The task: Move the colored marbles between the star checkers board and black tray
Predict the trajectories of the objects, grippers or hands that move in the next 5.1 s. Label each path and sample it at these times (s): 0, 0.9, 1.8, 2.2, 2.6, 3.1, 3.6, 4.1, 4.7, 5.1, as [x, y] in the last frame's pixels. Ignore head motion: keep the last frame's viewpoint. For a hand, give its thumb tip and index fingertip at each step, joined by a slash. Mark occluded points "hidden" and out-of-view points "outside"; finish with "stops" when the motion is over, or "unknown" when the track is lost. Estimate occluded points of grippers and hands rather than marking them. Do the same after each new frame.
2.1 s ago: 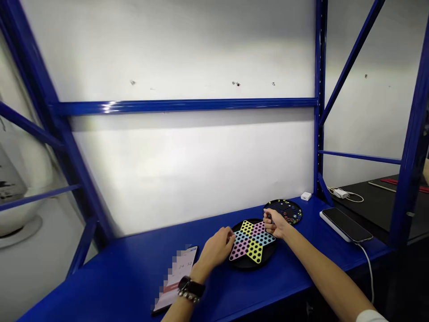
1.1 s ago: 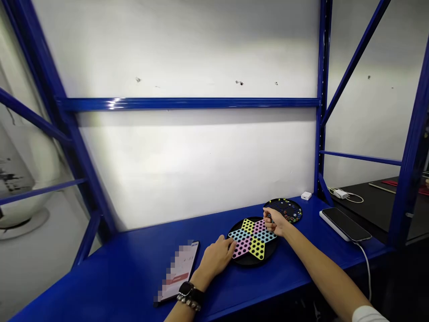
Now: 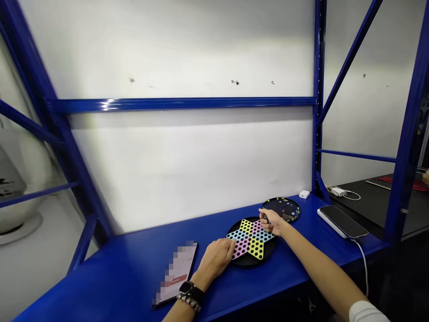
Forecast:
left hand: [235, 238]/[231, 254] [231, 234]/[231, 247] [249, 214]/[250, 210] [241, 225]/[242, 222] [242, 231]/[241, 224] stops

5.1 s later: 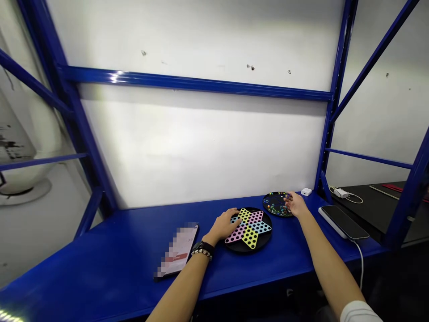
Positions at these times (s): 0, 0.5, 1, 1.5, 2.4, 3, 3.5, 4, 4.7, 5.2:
right hand: [286, 192]/[285, 195] [274, 208]/[278, 212] [275, 207]/[278, 213] unknown

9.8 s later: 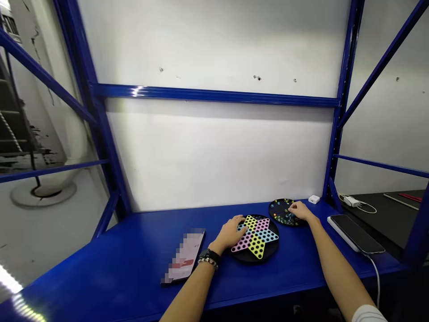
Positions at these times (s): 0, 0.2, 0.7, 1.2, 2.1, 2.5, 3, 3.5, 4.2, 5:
right hand: [290, 209]/[290, 212] [290, 215]/[288, 213] [289, 208]/[288, 206] [291, 200]/[293, 204] [283, 210]/[285, 213] [285, 208]/[287, 211] [294, 194]/[293, 201] [281, 207]/[279, 205] [277, 202]/[280, 203] [271, 212]/[273, 209]

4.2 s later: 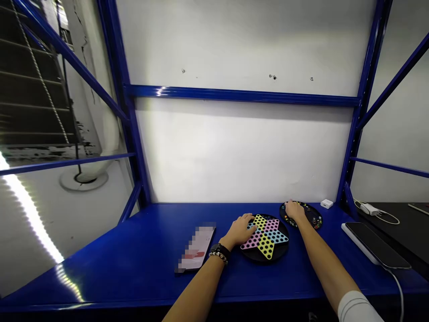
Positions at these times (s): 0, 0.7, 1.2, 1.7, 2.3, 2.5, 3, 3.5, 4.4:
right hand: [287, 203]/[290, 205] [280, 213]/[282, 211] [292, 195]/[291, 203] [290, 202]/[292, 210] [288, 204]/[287, 205] [282, 208]/[282, 206] [295, 196]/[292, 201] [307, 205]/[307, 207] unknown

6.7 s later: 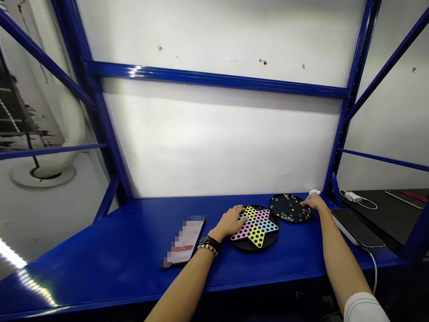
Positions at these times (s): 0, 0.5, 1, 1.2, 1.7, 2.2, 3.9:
left hand: [247, 216]/[246, 210] [246, 216]/[246, 211] [246, 217]/[246, 210] [247, 216]/[246, 211] [247, 217]/[246, 210] [247, 216]/[247, 210] [269, 214]/[270, 214]
right hand: [298, 202]/[303, 203] [272, 216]/[275, 217] [270, 197]/[270, 212] [267, 204]/[271, 217] [270, 194]/[271, 212] [267, 197]/[272, 215] [407, 277]/[408, 291]

